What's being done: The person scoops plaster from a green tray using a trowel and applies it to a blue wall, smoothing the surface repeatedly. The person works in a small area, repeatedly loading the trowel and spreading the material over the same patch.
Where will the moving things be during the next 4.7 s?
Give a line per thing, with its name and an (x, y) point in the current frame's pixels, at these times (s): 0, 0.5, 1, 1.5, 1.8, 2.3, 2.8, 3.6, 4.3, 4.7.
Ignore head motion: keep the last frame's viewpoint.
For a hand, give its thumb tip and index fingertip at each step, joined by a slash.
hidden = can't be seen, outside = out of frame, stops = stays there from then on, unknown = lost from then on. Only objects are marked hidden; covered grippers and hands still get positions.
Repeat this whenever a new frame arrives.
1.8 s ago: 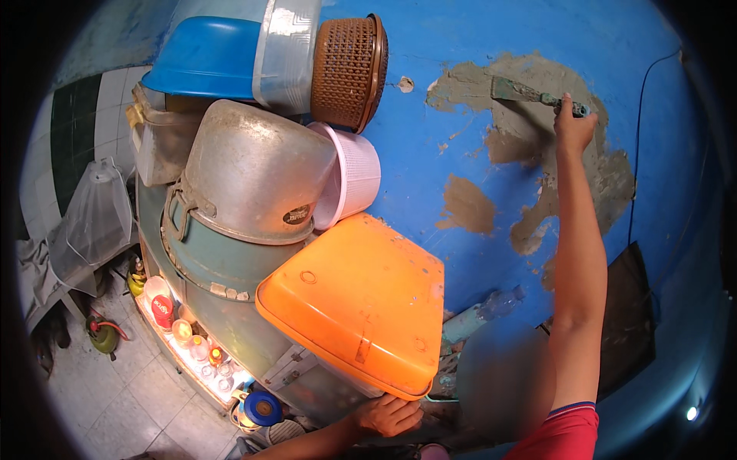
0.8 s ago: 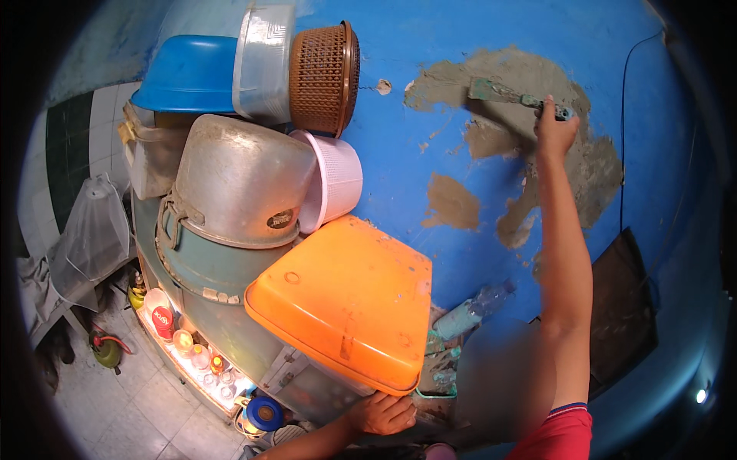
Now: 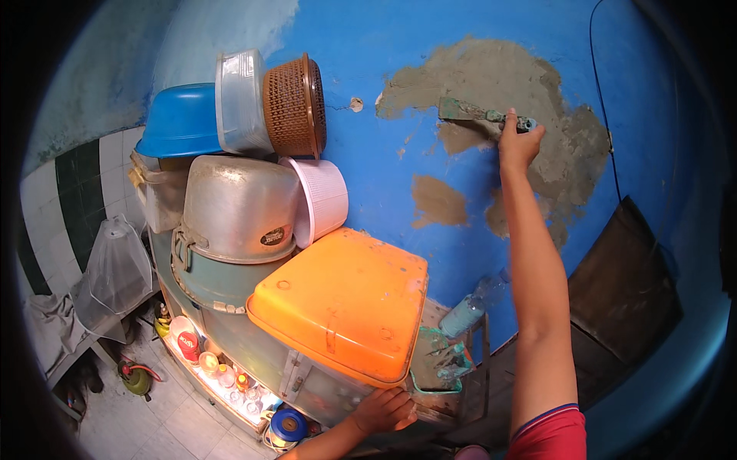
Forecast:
green-stained trowel (putty knife) with dark handle: (485, 115) (538, 204) (496, 374) (471, 394) (466, 391) (457, 377) (449, 370) (455, 366) (488, 363) (505, 285)
left hand: (413, 411)/(411, 402) (407, 405)/(407, 398) (403, 406)/(402, 395) (404, 403)/(407, 385) (406, 403)/(409, 385) (407, 404)/(411, 386) (407, 402)/(414, 386) (408, 401)/(415, 386) (408, 405)/(410, 390) (410, 404)/(413, 392)
right hand: (511, 110)/(531, 124) (575, 211)/(576, 220) (526, 387)/(536, 385) (477, 409)/(498, 400) (468, 403)/(487, 396) (457, 390)/(472, 385) (452, 383)/(455, 377) (471, 391)/(475, 380) (503, 382)/(508, 374) (528, 308)/(531, 301)

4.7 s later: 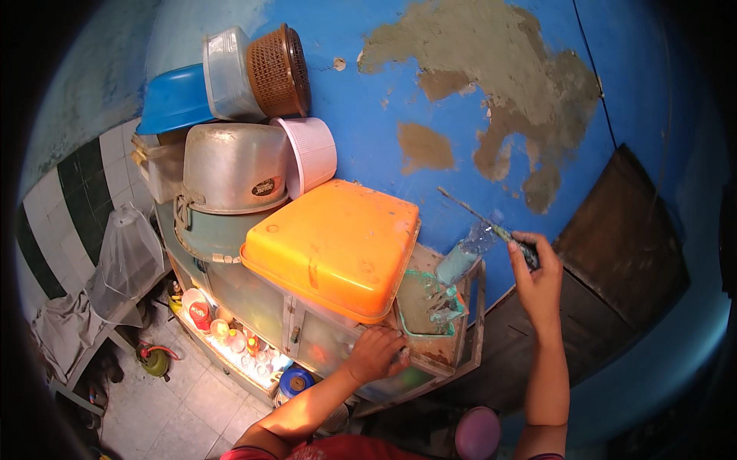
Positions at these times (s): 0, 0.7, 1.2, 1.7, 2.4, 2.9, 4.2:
green-stained trowel (putty knife) with dark handle: (488, 223) (457, 94) (456, 86) (452, 88) (460, 104) (460, 112) (453, 95)
right hand: (513, 246)/(517, 240) (476, 101)/(475, 107) (475, 94)/(474, 99) (471, 96)/(470, 101) (484, 114)/(484, 120) (480, 120)/(478, 126) (475, 102)/(473, 110)

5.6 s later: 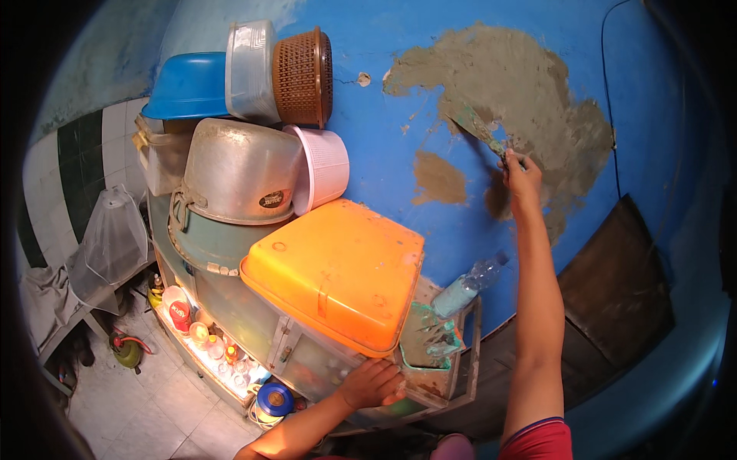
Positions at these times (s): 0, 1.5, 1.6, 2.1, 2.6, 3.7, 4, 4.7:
green-stained trowel (putty knife) with dark handle: (486, 137) (481, 125) (478, 128) (474, 129) (471, 138) (506, 225) (481, 343) (467, 362)
left hand: (401, 386)/(400, 376) (404, 389)/(403, 379) (404, 389)/(403, 378) (403, 388)/(402, 378) (402, 386)/(401, 377) (399, 386)/(400, 376) (394, 388)/(394, 371) (390, 375)/(398, 360)
right hand: (507, 149)/(504, 156) (502, 142)/(496, 149) (498, 143)/(494, 150) (495, 145)/(490, 151) (494, 155)/(490, 161) (524, 244)/(521, 243) (498, 360)/(502, 351) (481, 377)/(484, 365)

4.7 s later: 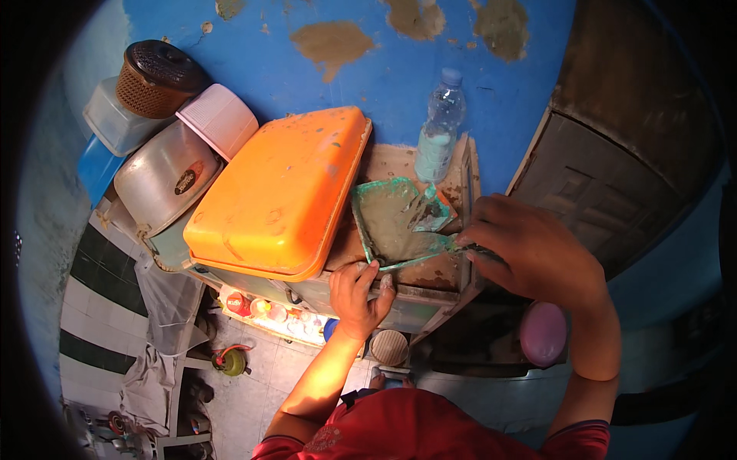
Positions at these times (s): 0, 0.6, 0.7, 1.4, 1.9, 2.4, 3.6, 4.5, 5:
green-stained trowel (putty knife) with dark handle: (447, 243) (442, 249) (444, 251) (437, 256) (440, 238) (432, 236) (417, 228) (422, 218) (431, 238)
right hand: (479, 257)/(473, 240) (483, 275)/(473, 256) (484, 277)/(474, 259) (473, 280)/(464, 256) (473, 274)/(466, 247) (472, 270)/(456, 246) (457, 262)/(443, 238) (462, 235)/(448, 212) (473, 249)/(458, 231)

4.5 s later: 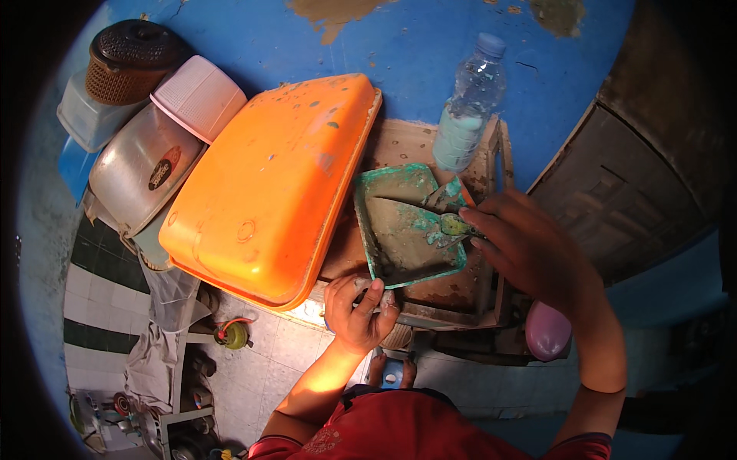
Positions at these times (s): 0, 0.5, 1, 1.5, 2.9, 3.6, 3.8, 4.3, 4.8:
green-stained trowel (putty knife) with dark handle: (440, 223) (451, 251) (456, 256) (465, 250) (435, 78) outside outside outside outside
left hand: (389, 295)/(381, 281) (388, 293)/(381, 280) (388, 292)/(383, 280) (390, 292)/(384, 279) (414, 288)/(403, 272) (428, 298)/(414, 279) stops
right hand: (487, 247)/(474, 219) (500, 269)/(484, 246) (503, 275)/(492, 248) (507, 266)/(495, 240) (488, 108)/(490, 86) outside outside outside outside

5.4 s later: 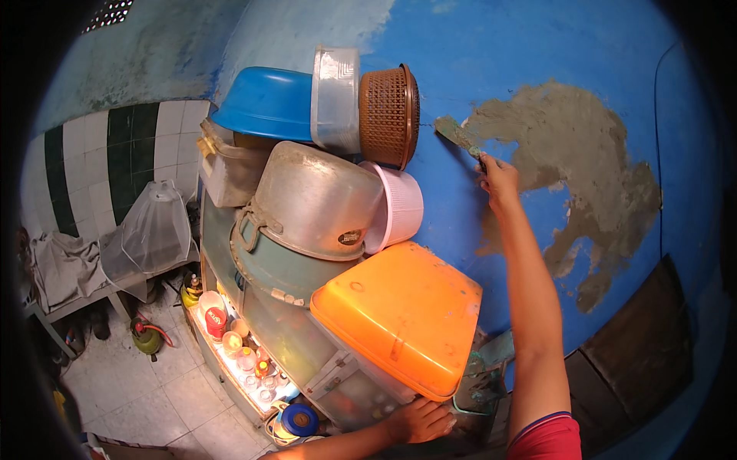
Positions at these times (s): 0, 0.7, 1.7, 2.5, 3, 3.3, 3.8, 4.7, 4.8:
green-stained trowel (putty knife) with dark handle: (468, 145) (467, 135) (465, 127) (480, 148) (482, 141) (468, 129) (464, 132) (494, 145) (488, 141)
right hand: (481, 154)/(478, 162) (482, 135)/(484, 147) (479, 125)/(482, 137) (492, 150)/(493, 162) (492, 140)/(496, 152) (480, 131)/(481, 144) (477, 136)/(477, 146) (506, 146)/(507, 159) (502, 143)/(503, 156)

